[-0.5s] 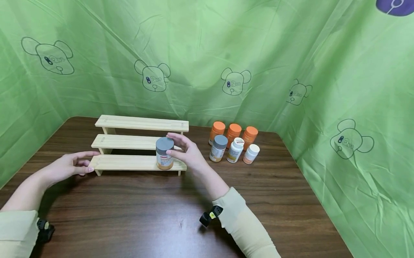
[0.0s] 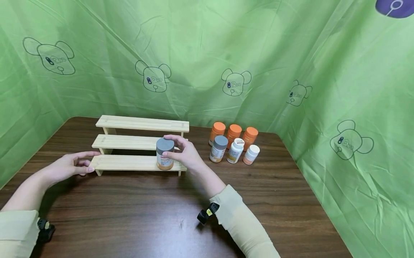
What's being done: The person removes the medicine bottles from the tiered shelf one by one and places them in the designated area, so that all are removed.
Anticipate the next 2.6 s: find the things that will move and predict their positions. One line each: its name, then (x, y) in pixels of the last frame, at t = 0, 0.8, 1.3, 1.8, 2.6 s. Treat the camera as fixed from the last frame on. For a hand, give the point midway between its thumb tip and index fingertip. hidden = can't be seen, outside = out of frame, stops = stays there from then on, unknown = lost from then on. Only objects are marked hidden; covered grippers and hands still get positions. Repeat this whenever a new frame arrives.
medicine bottle with gray cap: (165, 153) (170, 153) (181, 155) (196, 157) (216, 160)
right hand: (161, 146) (167, 145) (178, 148) (195, 151) (216, 154)

